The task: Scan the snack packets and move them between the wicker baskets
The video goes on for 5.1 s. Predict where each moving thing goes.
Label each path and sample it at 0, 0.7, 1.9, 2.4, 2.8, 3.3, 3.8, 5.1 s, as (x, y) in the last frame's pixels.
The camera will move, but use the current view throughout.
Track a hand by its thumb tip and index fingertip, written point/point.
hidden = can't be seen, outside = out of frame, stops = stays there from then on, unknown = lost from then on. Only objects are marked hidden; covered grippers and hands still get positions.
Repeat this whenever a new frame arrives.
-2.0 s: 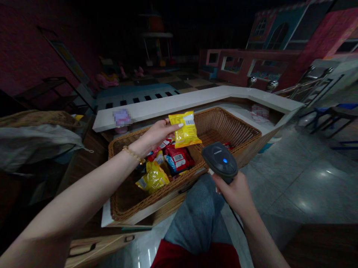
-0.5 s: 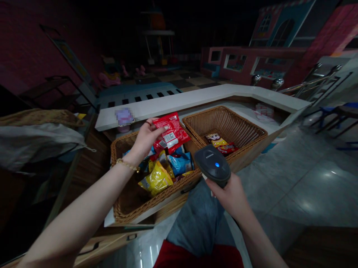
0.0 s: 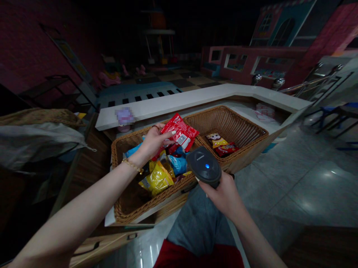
black barcode scanner: (204, 166) (205, 167) (216, 167) (217, 168) (214, 170) (205, 171) (207, 171) (209, 169)
red snack packet: (180, 133) (178, 132) (227, 149) stops
blue snack packet: (134, 152) (134, 152) (141, 154) (148, 145) (179, 136) (178, 135) (178, 135) (178, 131)
left hand: (176, 133)/(167, 129) (177, 132)/(166, 129) (149, 153)/(148, 142) (150, 152)/(149, 138) (175, 145)/(179, 128) stops
right hand: (199, 179)/(201, 180) (201, 179)/(205, 185) (210, 180)/(215, 187) (209, 180)/(213, 184) (208, 182)/(211, 186) (203, 184)/(205, 188) (203, 184)/(207, 189) (203, 182)/(204, 183)

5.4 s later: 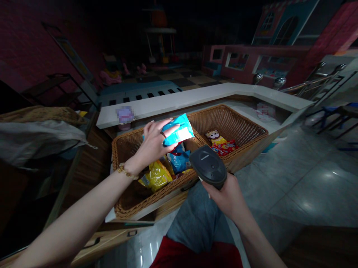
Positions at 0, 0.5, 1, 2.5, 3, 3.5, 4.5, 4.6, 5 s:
black barcode scanner: (209, 167) (215, 167) (221, 167) (209, 169) (208, 169) (211, 170) (215, 167) stops
blue snack packet: (178, 130) (186, 130) (215, 146) stops
red snack packet: hidden hidden hidden (181, 132) (181, 134) (180, 133) (210, 140) stops
left hand: (175, 144)/(179, 126) (182, 143)/(188, 126) (181, 136)/(186, 119) (176, 143)/(180, 126) (177, 144)/(179, 127) (179, 141)/(182, 124) (167, 155)/(170, 148) (171, 157)/(171, 152) (173, 159)/(171, 155)
right hand: (203, 180)/(207, 187) (209, 179)/(212, 185) (213, 180)/(214, 184) (204, 181)/(207, 184) (203, 181)/(205, 184) (207, 181)/(209, 185) stops

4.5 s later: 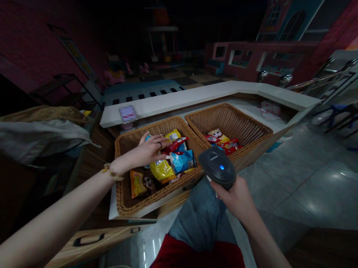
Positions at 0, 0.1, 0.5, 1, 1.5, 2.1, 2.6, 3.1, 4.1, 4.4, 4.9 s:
black barcode scanner: (218, 167) (217, 167) (216, 168) (216, 167) (213, 167) (213, 168) (218, 168) (217, 168) (210, 162) (205, 159) (205, 163)
blue snack packet: (183, 161) (183, 161) (183, 161) (180, 129) (181, 132) (180, 131) (206, 120) (217, 134) stops
yellow snack packet: (173, 136) (173, 136) (173, 136) (173, 136) (173, 136) (173, 136) (173, 136) (173, 136) (178, 138) (175, 123) (179, 127)
left hand: (169, 154)/(171, 147) (173, 156)/(173, 151) (174, 158)/(173, 154) (173, 125)/(169, 120) (172, 127)/(168, 124) (171, 127)/(167, 125) (190, 116)/(190, 112) (170, 142)/(171, 131) (174, 148)/(175, 132) (170, 136)/(172, 119) (173, 139)/(179, 123)
right hand: (210, 179)/(213, 183) (210, 180)/(213, 183) (209, 179)/(211, 183) (210, 179)/(213, 183) (207, 180)/(210, 185) (207, 180)/(210, 186) (211, 181)/(213, 186) (210, 181)/(212, 185) (203, 174)/(204, 176) (202, 170)/(204, 172) (201, 172)/(201, 171)

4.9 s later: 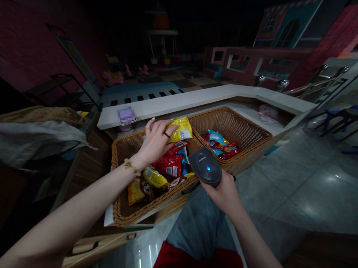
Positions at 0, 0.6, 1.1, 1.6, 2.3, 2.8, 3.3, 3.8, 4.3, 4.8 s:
black barcode scanner: (205, 167) (205, 168) (205, 168) (206, 169) (207, 170) (206, 169) (207, 169) (206, 168) (217, 173) (215, 176)
yellow snack packet: (180, 130) (180, 130) (213, 145) stops
red snack packet: (178, 147) (178, 147) (178, 147) (178, 147) (175, 124) (182, 128) (182, 128) (192, 127) (207, 134) (207, 134)
left hand: (173, 142)/(179, 126) (173, 142)/(179, 126) (196, 129)/(204, 111) (178, 153)/(176, 142) (171, 136)/(176, 121) (176, 140)/(184, 126) (175, 138)/(184, 125) (184, 137)/(194, 125) (181, 148)/(188, 133) (162, 175)/(172, 157)
right hand: (202, 177)/(202, 175) (203, 178)/(203, 177) (203, 178)/(201, 174) (203, 179)/(202, 174) (202, 179)/(201, 175) (202, 179)/(201, 175) (203, 178)/(201, 175) (202, 179)/(201, 174) (210, 185)/(210, 182) (207, 187)/(208, 185)

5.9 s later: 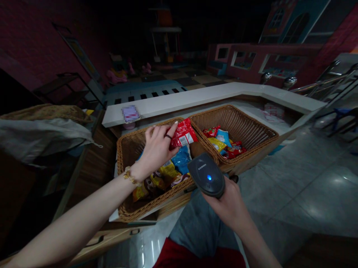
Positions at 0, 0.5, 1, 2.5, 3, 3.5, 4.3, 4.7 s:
black barcode scanner: (207, 176) (208, 175) (216, 177) (218, 176) (204, 177) (203, 176) (216, 179) (212, 179)
red snack packet: (183, 134) (182, 133) (194, 131) (225, 145) stops
blue snack packet: (182, 156) (182, 156) (182, 156) (181, 155) (180, 138) (180, 138) (217, 134) (217, 134)
left hand: (177, 146)/(179, 122) (177, 145)/(178, 122) (187, 142)/(191, 118) (178, 154)/(179, 150) (180, 136)/(177, 136) (180, 136)/(175, 137) (186, 120)/(187, 112) (150, 159)/(160, 148)
right hand: (204, 187)/(201, 182) (205, 186)/(203, 183) (212, 188)/(210, 186) (211, 188)/(212, 186) (203, 189)/(199, 185) (202, 188)/(199, 184) (212, 190)/(210, 188) (208, 190)/(206, 189)

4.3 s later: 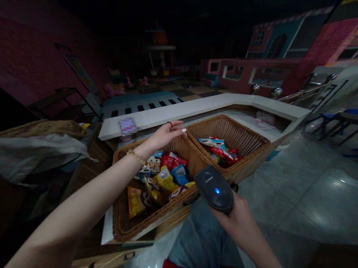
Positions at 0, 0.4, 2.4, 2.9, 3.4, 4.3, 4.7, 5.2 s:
black barcode scanner: (214, 189) (211, 190) (200, 180) (199, 181) (200, 183) (221, 190) (218, 189) (217, 189)
blue snack packet with cartoon face: (152, 163) (153, 163) (178, 155) (179, 156) (177, 155) (233, 149) stops
yellow snack packet: (165, 182) (165, 182) (165, 182) (165, 182) (165, 182) (165, 182) (165, 182) (167, 166)
left hand: (183, 131)/(183, 123) (147, 171)/(158, 159) (178, 147)/(173, 152) (177, 149)/(171, 154) (175, 143)/(167, 153) (175, 157)/(180, 145) (162, 171)/(169, 172) (165, 156)/(165, 158)
right hand: (211, 201)/(209, 199) (207, 202)/(205, 200) (198, 190)/(196, 185) (197, 193)/(197, 186) (199, 194)/(197, 187) (214, 203)/(212, 195) (210, 202)/(210, 199) (209, 202)/(207, 197)

